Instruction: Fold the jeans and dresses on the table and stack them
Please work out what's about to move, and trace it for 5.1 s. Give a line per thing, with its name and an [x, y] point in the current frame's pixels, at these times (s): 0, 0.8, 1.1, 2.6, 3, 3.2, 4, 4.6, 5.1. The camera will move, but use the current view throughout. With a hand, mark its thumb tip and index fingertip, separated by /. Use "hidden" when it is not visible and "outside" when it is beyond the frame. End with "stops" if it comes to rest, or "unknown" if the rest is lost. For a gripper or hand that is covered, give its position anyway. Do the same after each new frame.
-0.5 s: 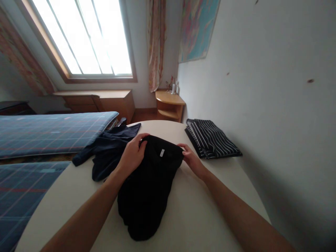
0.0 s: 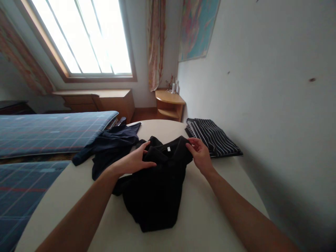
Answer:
black collared polo dress: [155, 183] [157, 189] [158, 196] [161, 180] [161, 181] [161, 179] [160, 170] [159, 166] [157, 164]
left hand: [155, 163]/[151, 142] [148, 162]/[149, 151] [148, 158]/[154, 153] [140, 151]/[138, 141] [137, 160]/[134, 159] [137, 148]/[135, 150] unknown
right hand: [185, 144]/[187, 140] [182, 152]/[179, 147] [189, 146]/[185, 143] [184, 153]/[181, 150] [183, 162]/[187, 158] [185, 152]/[185, 152] [179, 165]/[187, 169] [185, 151]/[186, 152] [185, 150]/[186, 150]

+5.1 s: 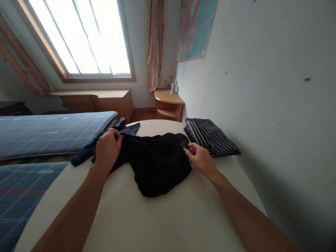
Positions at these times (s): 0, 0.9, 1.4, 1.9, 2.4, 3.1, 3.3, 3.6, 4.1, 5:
black collared polo dress: [156, 163] [159, 173] [159, 180] [159, 182] [157, 158] [156, 154] [157, 154] [155, 150] [154, 151] [156, 148]
left hand: [121, 136]/[120, 134] [143, 150]/[140, 153] [142, 146]/[139, 152] [142, 145]/[141, 149] [136, 119]/[136, 117] [166, 177]/[169, 165] [160, 167]/[161, 168] [143, 153]/[147, 152] [167, 178]/[173, 168] [151, 161]/[155, 159]
right hand: [185, 149]/[186, 149] [179, 153]/[178, 144] [184, 149]/[184, 144] [182, 153]/[183, 155] [178, 121]/[177, 115] [178, 143]/[178, 142] [183, 136]/[182, 135] [187, 134]/[187, 129] [174, 144]/[176, 142] [190, 133]/[188, 130]

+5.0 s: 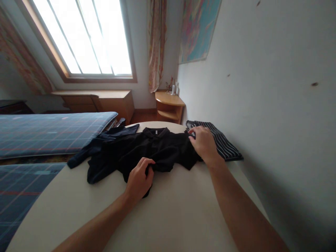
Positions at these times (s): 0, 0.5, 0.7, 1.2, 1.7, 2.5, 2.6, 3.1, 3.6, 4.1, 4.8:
left hand: [150, 166]/[154, 164] [143, 160]/[146, 161] [143, 158]/[148, 155] [146, 158]/[146, 157] [148, 162]/[149, 160] [144, 161]/[148, 155] [138, 151]/[138, 148] [146, 161]/[148, 156] [142, 162]/[146, 159] [129, 143]/[132, 142] [140, 162]/[139, 160]
right hand: [191, 137]/[189, 134] [186, 157]/[179, 151] [193, 146]/[186, 143] [169, 162]/[169, 160] [165, 159]/[166, 158] [181, 137]/[177, 137] [181, 137]/[177, 137] [173, 155]/[162, 149] [173, 144]/[166, 143] [179, 133]/[180, 129] [169, 153]/[172, 156]

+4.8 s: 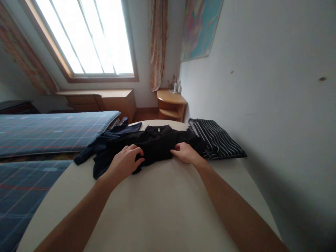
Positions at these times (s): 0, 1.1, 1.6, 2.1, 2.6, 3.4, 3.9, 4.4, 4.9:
black collared polo dress: [156, 146] [158, 149] [155, 146] [157, 145] [155, 146] [153, 150] [155, 148] [157, 157] [153, 184]
left hand: [143, 159]/[142, 157] [152, 153]/[150, 154] [144, 159]/[150, 150] [142, 150]/[141, 145] [142, 147]/[145, 146] [149, 152]/[151, 146] [135, 138]/[136, 137] [140, 151]/[133, 167] [137, 176]/[134, 178]
right hand: [171, 150]/[174, 153] [163, 144]/[166, 143] [164, 144]/[161, 143] [184, 133]/[182, 133] [164, 154]/[160, 145] [158, 159]/[158, 147] [172, 136]/[169, 134] [177, 171]/[173, 169] [161, 178]/[153, 165]

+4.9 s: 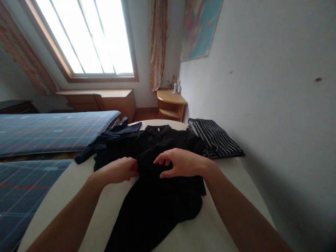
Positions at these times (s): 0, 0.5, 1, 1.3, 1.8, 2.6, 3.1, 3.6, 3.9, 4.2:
black collared polo dress: [153, 182] [154, 181] [153, 179] [152, 173] [152, 174] [155, 174] [153, 167] [152, 164] stops
left hand: [137, 174]/[135, 176] [136, 163]/[140, 152] [137, 159]/[147, 146] [135, 153]/[141, 140] [132, 150]/[136, 146] [120, 146]/[122, 140] [180, 210]/[179, 196] [174, 185]/[174, 188] [172, 181]/[173, 183] [174, 191]/[177, 179]
right hand: [161, 176]/[154, 163] [166, 158]/[160, 158] [159, 159]/[163, 147] [158, 150]/[164, 141] [161, 156]/[164, 144] [192, 164]/[191, 159] [195, 163]/[192, 160] [185, 178]/[186, 173] [187, 179]/[183, 178] [186, 175]/[180, 174]

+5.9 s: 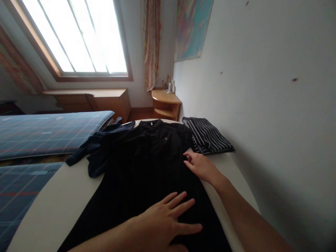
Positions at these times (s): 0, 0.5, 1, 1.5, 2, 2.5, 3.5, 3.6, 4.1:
black collared polo dress: [149, 183] [148, 185] [159, 195] [157, 191] [152, 199] [154, 199] [151, 190] [151, 191] [144, 191]
left hand: outside/[205, 228] [181, 250]/[202, 241] [164, 187]/[167, 169] [142, 164]/[144, 151] [128, 194]/[126, 172] [145, 173]/[144, 155] [154, 152]/[150, 142] [154, 151]/[150, 142] [153, 149]/[151, 140]
right hand: [186, 160]/[184, 156] [188, 160]/[189, 162] [181, 160]/[181, 155] [183, 153]/[182, 153] [170, 170]/[171, 156] [167, 190]/[165, 168] [163, 189]/[163, 168] [164, 186]/[164, 166] [153, 235]/[148, 195]

